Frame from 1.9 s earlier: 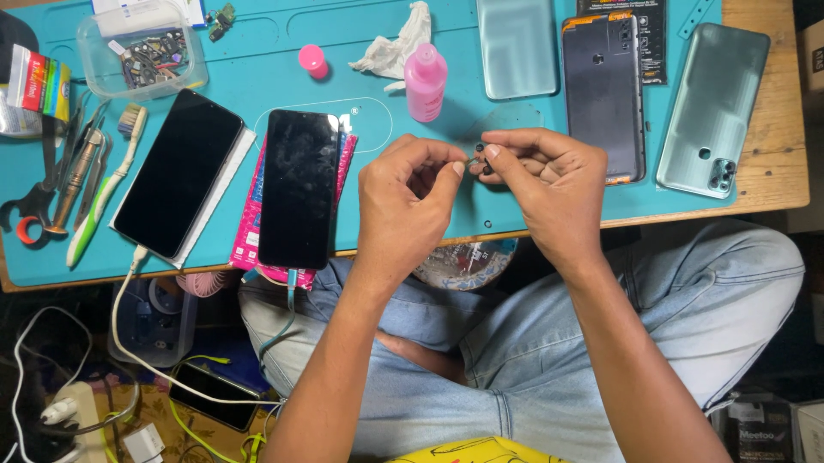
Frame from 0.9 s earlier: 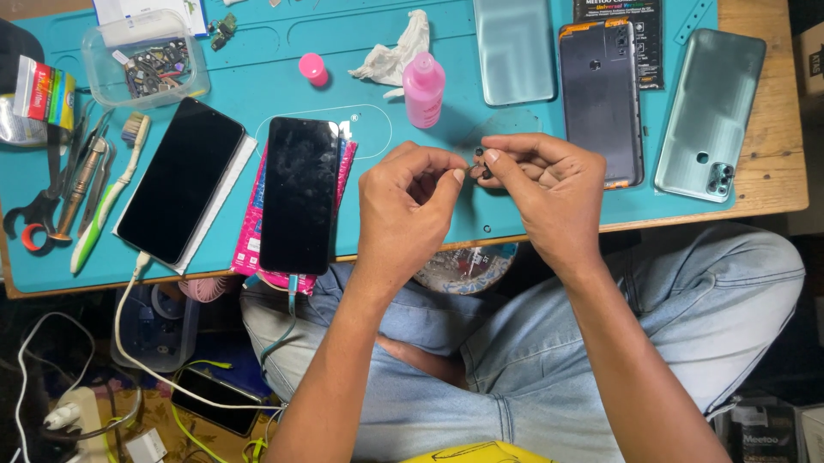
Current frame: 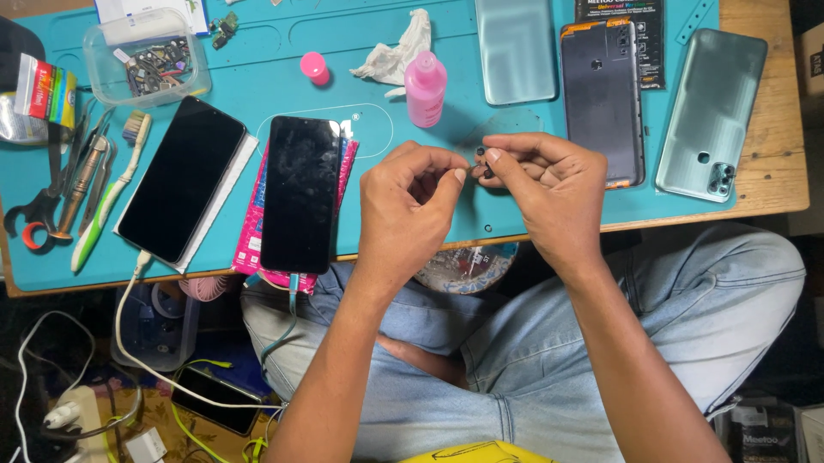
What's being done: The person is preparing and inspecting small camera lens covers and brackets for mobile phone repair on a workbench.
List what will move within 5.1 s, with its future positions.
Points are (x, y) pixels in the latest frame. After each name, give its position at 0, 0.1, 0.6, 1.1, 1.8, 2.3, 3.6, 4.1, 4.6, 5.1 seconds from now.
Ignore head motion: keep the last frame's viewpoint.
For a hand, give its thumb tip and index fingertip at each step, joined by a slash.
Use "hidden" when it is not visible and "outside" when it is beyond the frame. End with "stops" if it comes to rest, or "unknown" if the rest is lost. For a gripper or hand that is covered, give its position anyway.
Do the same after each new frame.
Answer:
small thin metal blade: (470, 167) (470, 167) (471, 168) (470, 168) (469, 168) (469, 169) (455, 145) hidden hidden hidden
left hand: (455, 172)/(466, 168) (454, 171)/(466, 166) (456, 172)/(467, 167) (456, 171)/(468, 166) (456, 173)/(467, 168) (456, 173)/(468, 168) (439, 154)/(450, 142) (452, 165)/(465, 160) (474, 158)/(470, 161) (462, 155)/(464, 156)

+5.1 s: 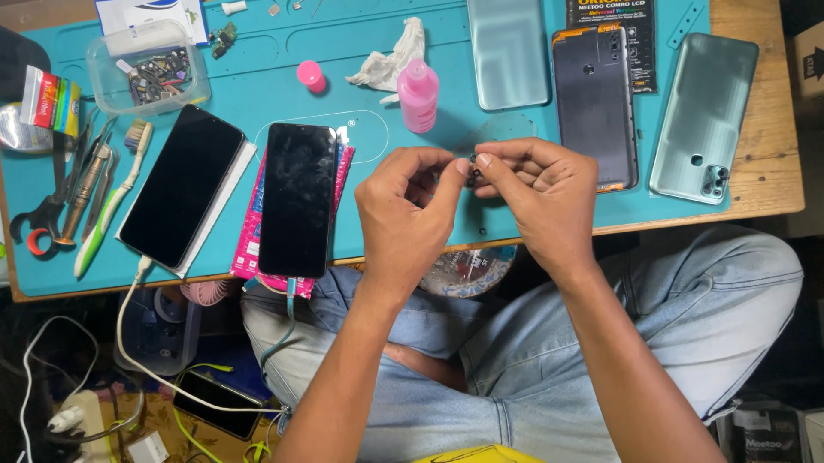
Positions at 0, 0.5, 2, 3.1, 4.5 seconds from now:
left hand: (454, 160)/(456, 161) (437, 162)/(447, 153) (446, 171)/(458, 162) stops

